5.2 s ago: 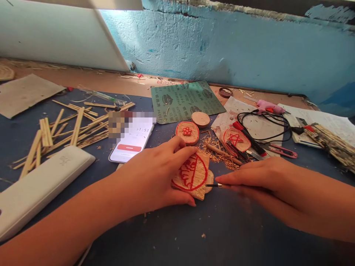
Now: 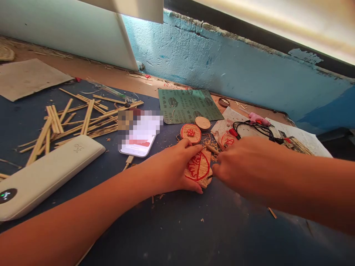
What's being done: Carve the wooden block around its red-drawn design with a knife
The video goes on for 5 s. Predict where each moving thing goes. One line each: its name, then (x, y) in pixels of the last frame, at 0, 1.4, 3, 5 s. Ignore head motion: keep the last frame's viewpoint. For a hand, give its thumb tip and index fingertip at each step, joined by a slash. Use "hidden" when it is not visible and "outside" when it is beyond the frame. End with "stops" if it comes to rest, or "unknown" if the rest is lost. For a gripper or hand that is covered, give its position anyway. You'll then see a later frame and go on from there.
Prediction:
wooden block with red-drawn design: (198, 168) (198, 167) (200, 170) (201, 161)
thin black carving knife: (211, 176) (218, 179) (218, 182) (208, 177)
left hand: (203, 196)/(202, 149) (203, 194)/(202, 148) (204, 200)/(205, 150) (198, 180)/(222, 138)
right hand: (232, 179)/(236, 182) (225, 182)/(237, 198) (241, 188)/(225, 189) (240, 180)/(235, 187)

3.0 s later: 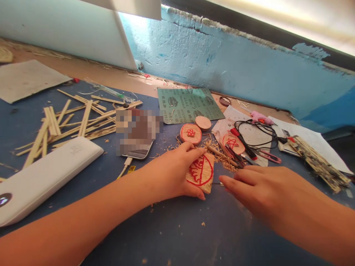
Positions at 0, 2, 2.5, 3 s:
wooden block with red-drawn design: (200, 171) (201, 163) (203, 160) (199, 159)
thin black carving knife: (220, 184) (209, 179) stops
left hand: (205, 203)/(206, 151) (199, 183)/(223, 139) (203, 187)/(219, 136) (203, 190)/(214, 138)
right hand: (243, 191)/(227, 191) (242, 183)/(237, 190) unknown

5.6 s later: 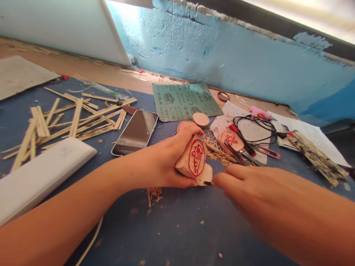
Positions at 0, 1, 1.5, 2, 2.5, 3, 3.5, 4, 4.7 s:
right hand: (243, 200)/(218, 196) (236, 146)/(226, 166) (235, 143)/(223, 171) (232, 133)/(229, 165) (219, 165)/(209, 175) unknown

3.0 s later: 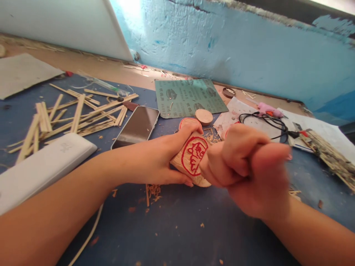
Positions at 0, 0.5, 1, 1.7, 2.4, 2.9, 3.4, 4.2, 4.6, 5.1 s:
left hand: (196, 189)/(208, 133) (195, 187)/(208, 128) (196, 187)/(209, 129) (196, 188)/(209, 128) (197, 187)/(209, 126) (195, 188)/(208, 125) (195, 187)/(207, 127) (195, 185)/(206, 128) (196, 188)/(206, 132) (196, 187)/(206, 131)

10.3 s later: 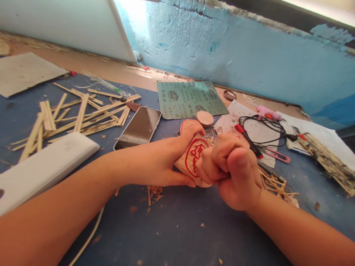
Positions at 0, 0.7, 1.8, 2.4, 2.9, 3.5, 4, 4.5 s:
right hand: (244, 156)/(232, 184) (233, 153)/(228, 184) (250, 156)/(237, 190) (247, 164)/(228, 189) (252, 164)/(235, 188) (249, 151)/(239, 185) (261, 146)/(246, 182) (232, 160)/(226, 182)

